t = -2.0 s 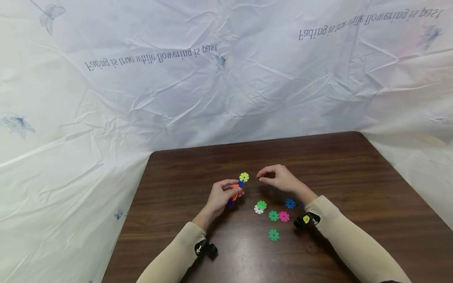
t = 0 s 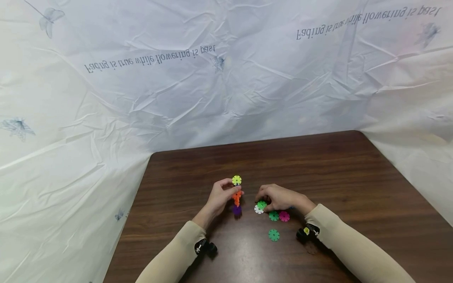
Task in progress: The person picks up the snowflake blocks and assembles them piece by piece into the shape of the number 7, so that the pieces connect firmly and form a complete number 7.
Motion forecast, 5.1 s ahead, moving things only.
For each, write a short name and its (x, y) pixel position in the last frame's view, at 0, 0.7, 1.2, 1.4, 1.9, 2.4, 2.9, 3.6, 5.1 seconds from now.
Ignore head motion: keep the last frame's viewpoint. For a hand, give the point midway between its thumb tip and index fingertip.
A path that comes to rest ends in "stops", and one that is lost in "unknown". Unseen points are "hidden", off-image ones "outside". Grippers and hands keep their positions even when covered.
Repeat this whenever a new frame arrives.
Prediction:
light green snowflake block: (262, 205) (260, 198) (257, 190) (254, 186) (250, 181) (246, 180) (246, 179) (246, 180) (245, 183)
right hand: (261, 209) (259, 201) (256, 192) (254, 189) (250, 184) (246, 182) stops

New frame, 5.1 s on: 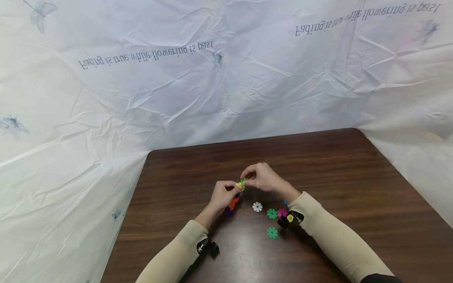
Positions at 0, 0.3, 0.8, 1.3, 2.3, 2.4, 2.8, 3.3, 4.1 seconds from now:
right hand: (244, 183) (245, 181) (246, 182) (245, 182) (253, 186) (253, 188) (252, 200) (255, 210) (259, 210)

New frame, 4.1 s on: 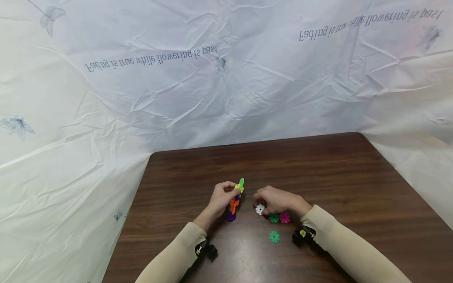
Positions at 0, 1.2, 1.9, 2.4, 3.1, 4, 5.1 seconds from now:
white snowflake block: (260, 209) (252, 184) (249, 176) (248, 176) (248, 179) stops
right hand: (261, 213) (254, 183) (252, 175) (251, 176) (251, 178) (250, 179) (255, 177)

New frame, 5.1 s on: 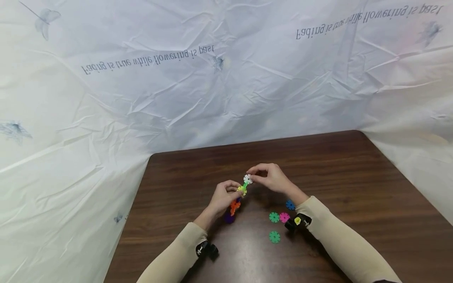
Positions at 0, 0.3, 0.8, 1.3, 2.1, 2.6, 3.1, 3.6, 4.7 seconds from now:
white snowflake block: (248, 179) (244, 178) (243, 181) (240, 180) (239, 180) (240, 181) (240, 182) (240, 183) (241, 186)
green snowflake block: (274, 217) (274, 217) (274, 217) (274, 217) (274, 217) (271, 208) (262, 193) (256, 184) (247, 178)
right hand: (252, 176) (257, 174) (264, 193) (271, 213) (277, 219) (273, 212) (262, 194) (258, 184) (251, 176)

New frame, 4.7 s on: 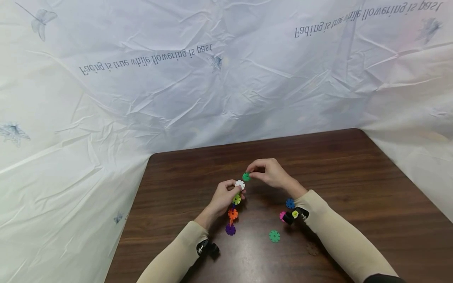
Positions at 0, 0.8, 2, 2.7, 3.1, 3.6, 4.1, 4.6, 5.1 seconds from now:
right hand: (250, 175) (247, 176) (249, 182) (249, 179) (255, 180) (258, 194) (264, 217) (272, 239) (276, 242)

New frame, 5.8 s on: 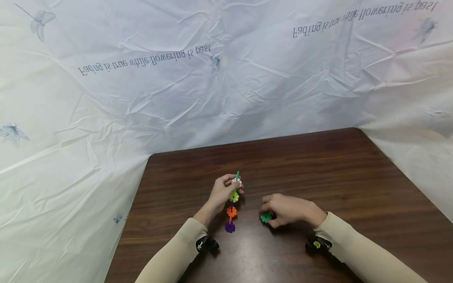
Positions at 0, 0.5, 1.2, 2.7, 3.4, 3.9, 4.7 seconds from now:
green snowflake block: (238, 175) (238, 176) (240, 177) (242, 178) (240, 181) stops
green snowflake block: (266, 218) (259, 191) (250, 173) (244, 171) (243, 174) (243, 176) (245, 177)
right hand: (266, 222) (258, 196) (250, 177) (244, 174) (245, 172) (245, 174) (248, 176)

